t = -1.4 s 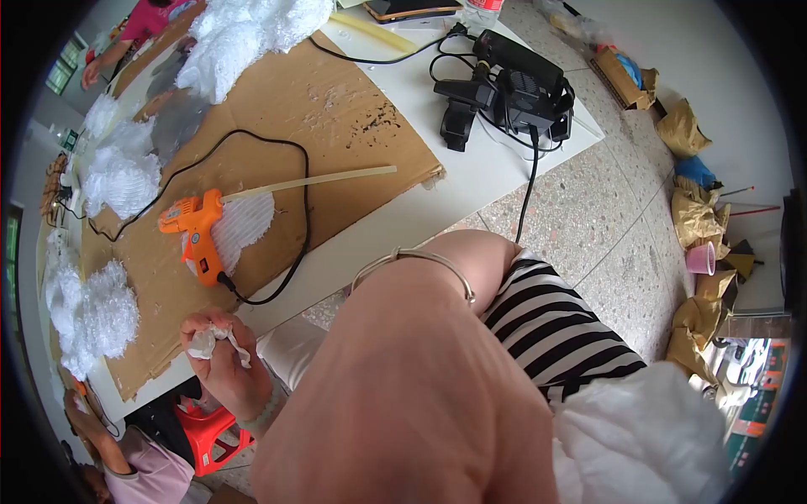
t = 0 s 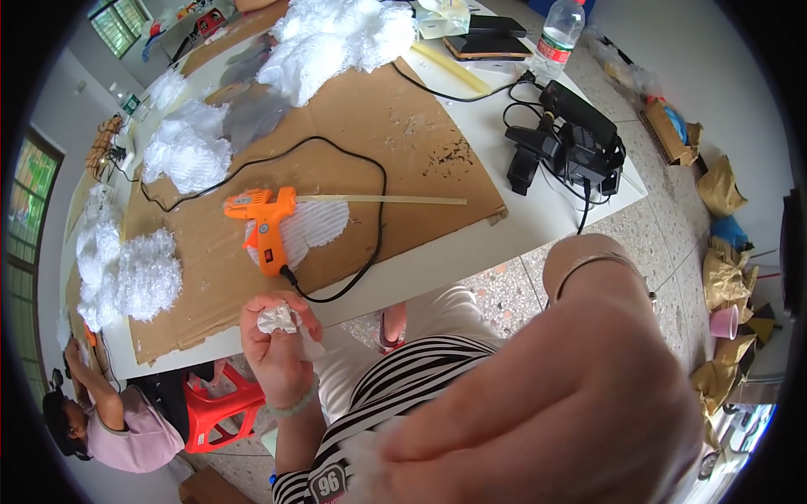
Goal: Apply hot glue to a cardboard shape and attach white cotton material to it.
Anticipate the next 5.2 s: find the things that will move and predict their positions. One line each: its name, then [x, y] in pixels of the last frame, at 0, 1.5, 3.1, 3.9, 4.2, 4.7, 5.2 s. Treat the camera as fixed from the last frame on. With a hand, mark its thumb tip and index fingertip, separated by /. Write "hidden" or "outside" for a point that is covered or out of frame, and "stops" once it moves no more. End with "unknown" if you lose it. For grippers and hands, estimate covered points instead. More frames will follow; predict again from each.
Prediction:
crumpled white tissue: [366, 466] [512, 108] stops
crumpled white tissue: [282, 324] [397, 290] hidden hidden hidden hidden hidden
left hand: [284, 317]/[277, 302] [393, 286]/[363, 223] [396, 336]/[405, 322] [455, 325]/[466, 315] [455, 335]/[460, 334] [349, 362]/[348, 358] [289, 250]/[265, 256]
right hand: [667, 157]/[649, 59] [434, 305]/[403, 248] [463, 317]/[459, 311] [455, 331]/[461, 327] [506, 355]/[495, 346] [338, 263]/[325, 254] [299, 230]/[302, 228]

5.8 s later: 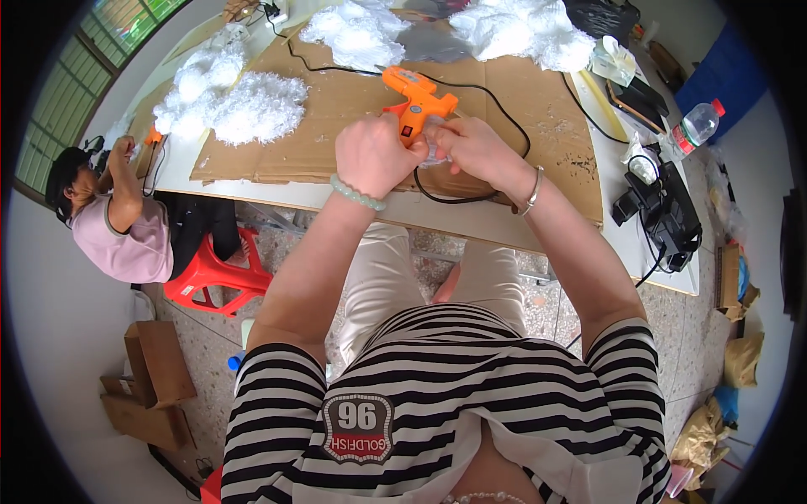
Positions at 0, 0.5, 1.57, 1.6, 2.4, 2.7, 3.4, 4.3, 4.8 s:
orange hot glue gun: [417, 98] [470, 73] [519, 108] [519, 109] [507, 118] [507, 112] [512, 113] [522, 107] [525, 100]
white ribbed cutout shape: [432, 141] [406, 116] [437, 139] stops
left hand: [415, 138]/[395, 135] [477, 131]/[448, 128] [405, 161]/[408, 146] [406, 166]/[409, 149] [424, 199]/[422, 169] [420, 190]/[421, 162] [417, 177]/[419, 150] [404, 178]/[409, 151] [404, 178]/[407, 151]
right hand: [431, 131]/[433, 146] [477, 66]/[441, 69] [512, 101]/[500, 130] [513, 101]/[500, 130] [502, 112]/[489, 142] [502, 110]/[491, 137] [507, 103]/[492, 133] [518, 96]/[497, 119] [524, 95]/[501, 112]

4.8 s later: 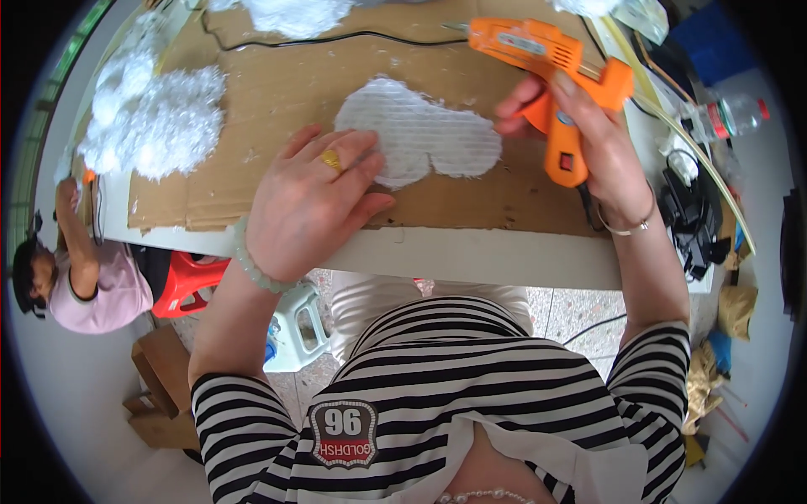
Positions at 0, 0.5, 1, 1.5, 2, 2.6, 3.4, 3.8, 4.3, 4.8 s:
orange hot glue gun: [561, 76] [488, 92] [489, 91] [483, 87] [493, 94] [510, 102] [536, 113] [549, 117] [551, 117] [544, 121]
right hand: [564, 73]/[518, 89] [473, 118]/[478, 126] [478, 112]/[480, 122] [468, 109]/[476, 123] [477, 122]/[487, 121] [495, 136]/[511, 129] [521, 152]/[530, 135] [536, 154]/[541, 138] [536, 156]/[538, 135] [529, 160]/[543, 141]

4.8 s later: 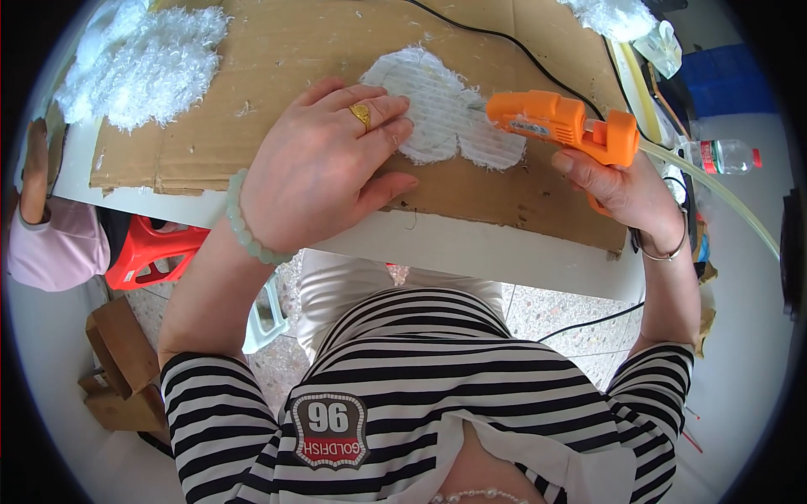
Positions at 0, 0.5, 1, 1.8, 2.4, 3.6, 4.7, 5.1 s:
orange hot glue gun: [570, 129] [615, 142] [599, 149] [587, 143] [559, 119] [565, 111] [559, 114] [592, 115]
right hand: [552, 163]/[561, 147] [600, 171]/[597, 164] [587, 177]/[590, 173] [572, 172]/[575, 159] [542, 147]/[545, 127] [572, 108]/[524, 124] [564, 104]/[519, 116] [597, 104]/[552, 113]

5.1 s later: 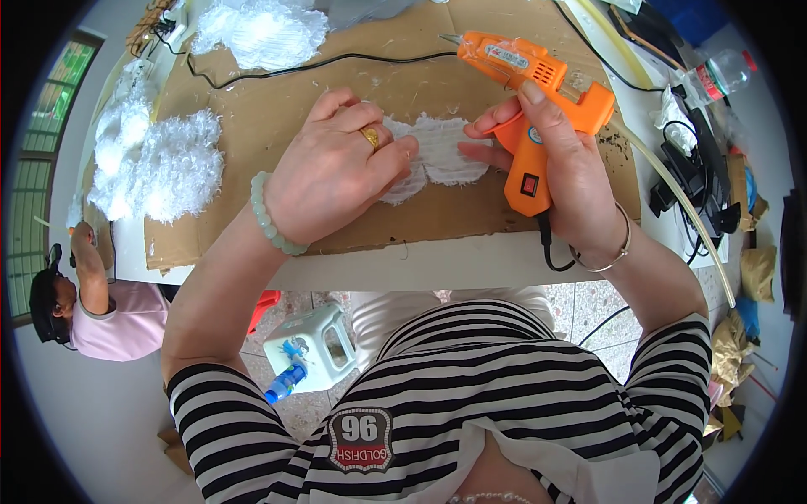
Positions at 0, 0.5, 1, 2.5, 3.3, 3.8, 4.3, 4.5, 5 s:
orange hot glue gun: [536, 98] [558, 81] [579, 65] [529, 79] [519, 85] [501, 88] [501, 91] [508, 87] [448, 114]
left hand: [392, 168]/[402, 150] [433, 163]/[428, 119] [428, 167]/[426, 151] [430, 167]/[446, 147] [425, 175]/[438, 159] [379, 158]/[377, 147] [299, 148]/[299, 124] [263, 165]/[257, 153] [304, 145]/[305, 135]

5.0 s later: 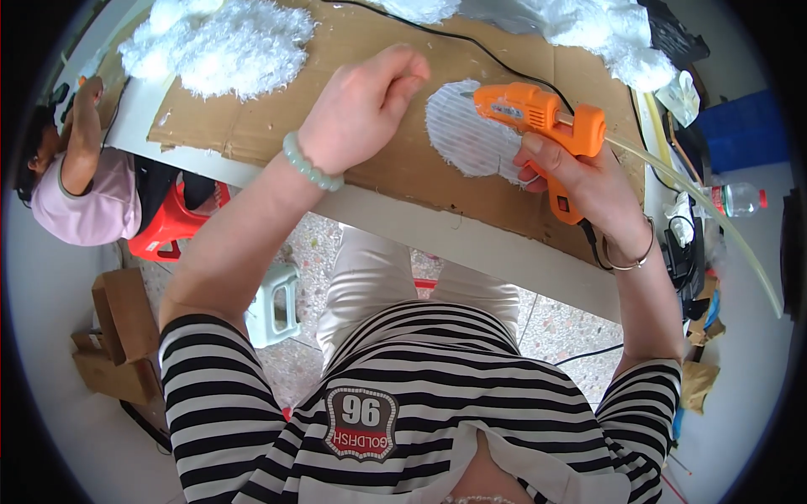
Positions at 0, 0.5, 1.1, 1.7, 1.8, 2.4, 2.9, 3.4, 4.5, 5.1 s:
orange hot glue gun: [549, 129] [548, 121] [541, 122] [535, 124] [541, 119] [539, 126] [533, 133] [535, 135] [608, 138] [595, 134]
left hand: [407, 87]/[413, 79] [440, 83]/[437, 88] [437, 82]/[438, 87] [438, 79]/[438, 80] [440, 80]/[438, 82] [430, 80]/[436, 86] [432, 79]/[439, 83] [434, 79]/[440, 81] [447, 104]/[448, 105] [441, 90]/[466, 99]
right hand: [534, 137]/[523, 142] [533, 123]/[524, 123] [522, 128]/[524, 140] [518, 134]/[525, 147] [523, 126]/[529, 140] [522, 139]/[527, 150] [518, 152]/[517, 156] [516, 157]/[518, 157] [606, 131]/[589, 154] [601, 127]/[568, 158]

